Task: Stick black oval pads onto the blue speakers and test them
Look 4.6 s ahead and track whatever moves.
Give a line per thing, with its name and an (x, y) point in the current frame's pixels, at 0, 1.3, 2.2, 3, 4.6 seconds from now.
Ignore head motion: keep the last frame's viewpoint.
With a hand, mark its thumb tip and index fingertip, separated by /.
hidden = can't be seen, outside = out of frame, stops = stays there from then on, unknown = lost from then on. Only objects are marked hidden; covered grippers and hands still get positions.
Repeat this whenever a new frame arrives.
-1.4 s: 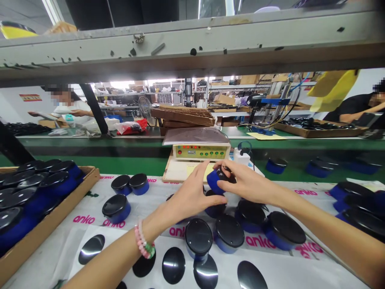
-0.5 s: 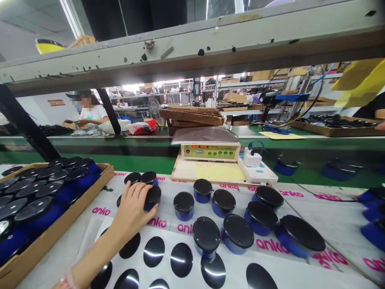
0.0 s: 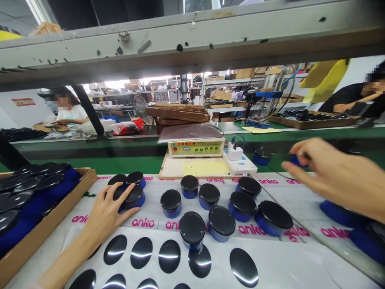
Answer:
blue speaker with black top: hidden (281, 132) (221, 215) (249, 232) (183, 198)
black charging cable: hidden (280, 186) (270, 186) (275, 185) (295, 201)
left hand: (134, 204)/(132, 186) (211, 165)/(208, 163) (223, 199)/(225, 192) (241, 259)/(284, 285) (198, 216)/(187, 183)
right hand: (284, 162)/(293, 157) (269, 138)/(280, 137) (257, 224)/(270, 247) (260, 239)/(251, 247) (305, 254)/(301, 257)

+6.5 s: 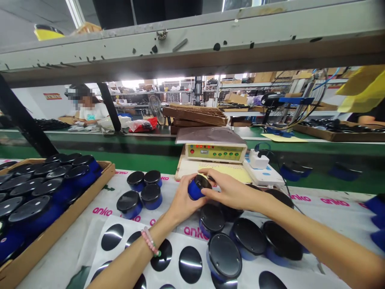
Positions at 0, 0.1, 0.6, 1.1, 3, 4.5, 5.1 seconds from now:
blue speaker with black top: (282, 243) (282, 243) (282, 243) (282, 243) (282, 243) (359, 273) (346, 270)
blue speaker with black top: (199, 187) (198, 187) (198, 185) (160, 183) stops
blue speaker with black top: (232, 211) (232, 211) (232, 211) (229, 204) (167, 211) stops
blue speaker with black top: (224, 257) (224, 257) (224, 257) (224, 257) (224, 257) (267, 236) (283, 255)
black charging cable: (288, 189) (289, 190) (290, 196) (289, 191) hidden (330, 202) (335, 209)
left hand: (207, 197)/(198, 175) (206, 196)/(198, 174) (202, 195)/(195, 173) (180, 201)/(189, 178) (180, 215)/(180, 196) (268, 256)/(266, 214) (301, 285)/(290, 220)
right hand: (204, 191)/(199, 176) (200, 186)/(195, 175) (197, 181)/(196, 173) (229, 214)/(230, 207) (345, 232)/(334, 208) outside outside

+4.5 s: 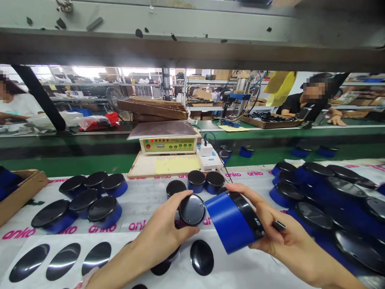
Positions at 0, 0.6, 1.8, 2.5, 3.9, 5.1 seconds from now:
blue speaker with black top: (235, 221) (227, 221) (217, 218) stops
blue speaker with black top: (191, 211) (190, 223) (169, 220) stops
blue speaker with black top: hidden hidden (227, 153) (181, 204) (189, 213) (157, 183)
black charging cable: (227, 173) (229, 178) (241, 190) (228, 178) (224, 182) (239, 173)
left hand: (191, 227)/(194, 193) (201, 242)/(202, 194) (195, 189)/(198, 185) (176, 184)/(191, 185) (203, 241)/(191, 184) (161, 183)/(158, 168)
right hand: (246, 235)/(278, 239) (261, 240)/(261, 265) (224, 155)/(226, 151) (246, 202)/(236, 214) (206, 220)/(203, 233) (244, 130)/(248, 141)

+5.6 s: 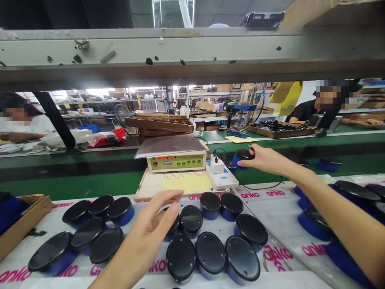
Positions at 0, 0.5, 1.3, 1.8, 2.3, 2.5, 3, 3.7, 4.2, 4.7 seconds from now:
blue speaker with black top: (243, 158) (202, 238) outside (230, 284) (216, 284) (158, 191) (177, 192) (179, 205) stops
blue speaker with black top: hidden hidden hidden hidden hidden hidden (229, 164) (225, 227) (205, 275) hidden
black charging cable: (259, 189) (249, 210) (250, 220) (251, 224) (245, 215) (248, 211) (249, 201) (250, 205) (252, 217) (261, 227)
left hand: (178, 204)/(181, 191) (192, 222)/(213, 221) outside/(259, 281) outside outside/(230, 245) (175, 202)/(170, 179) (184, 194)/(179, 183) (210, 203)/(220, 192) (195, 232)/(211, 218) unknown
right hand: (236, 166)/(247, 161) (276, 278)/(264, 287) (255, 277)/outside outside (240, 287)/outside (258, 206)/(258, 205) (227, 167)/(230, 164) (230, 230)/(252, 217) outside outside

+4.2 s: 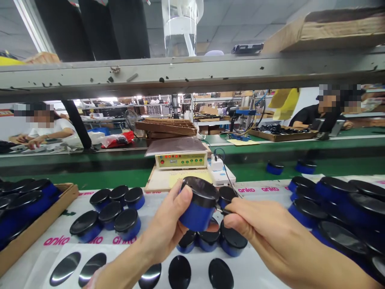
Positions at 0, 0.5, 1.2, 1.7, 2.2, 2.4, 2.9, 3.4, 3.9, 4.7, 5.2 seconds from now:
blue speaker with black top: (233, 239) (233, 239) (233, 239) (233, 239) (233, 239) (233, 239) (222, 216) (220, 208) (220, 230) (139, 207) (140, 207)
blue speaker with black top: (186, 241) (186, 241) (186, 241) (186, 241) (186, 241) (186, 241) (184, 239) (181, 236) (174, 234) (174, 234) (186, 232)
blue speaker with black top: (198, 204) (202, 213) (223, 235) (215, 250) outside (238, 286) (237, 273) stops
black charging cable: (230, 183) (234, 187) (236, 193) (238, 195) (241, 195) (242, 196) (231, 181) (232, 178) (239, 192) (239, 192) (240, 189)
left hand: (193, 185)/(205, 187) (214, 223)/(199, 192) (213, 262)/(260, 271) outside/(240, 285) outside/(231, 259) outside/(239, 247) (209, 271)/(208, 220) (199, 245)/(192, 204) (232, 256)/(213, 202) (143, 212)/(143, 199) (186, 257)/(192, 216)
right hand: (227, 218)/(226, 232) (234, 218)/(239, 237) (240, 238)/(237, 253) (241, 279)/outside unknown

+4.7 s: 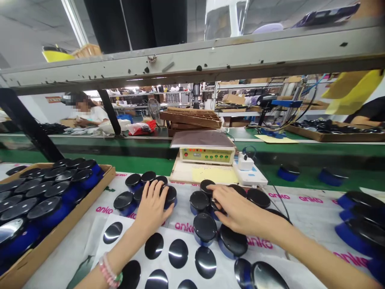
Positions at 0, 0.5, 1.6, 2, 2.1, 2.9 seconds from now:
blue speaker with black top: (205, 229) (213, 229) (213, 247) stops
blue speaker with black top: (232, 241) (232, 241) (232, 241) (232, 241) (232, 241) (252, 234)
blue speaker with black top: (219, 208) (228, 208) (227, 212) stops
blue speaker with black top: (199, 202) (199, 202) (200, 203) (197, 210) stops
blue speaker with black top: (207, 188) (207, 188) (207, 188) (208, 186) (209, 185) (213, 194)
black charging cable: (283, 204) (282, 199) (278, 199) (275, 195) (274, 194) (274, 198)
left hand: (172, 203)/(171, 191) (211, 251)/(219, 215) (207, 214)/(200, 187) (204, 221)/(198, 195) (205, 222)/(200, 196) (219, 264)/(221, 232)
right hand: (220, 212)/(220, 210) (226, 213)/(225, 209) (215, 204)/(218, 201) (205, 192)/(209, 186) (206, 191)/(210, 185) (255, 241)/(255, 231)

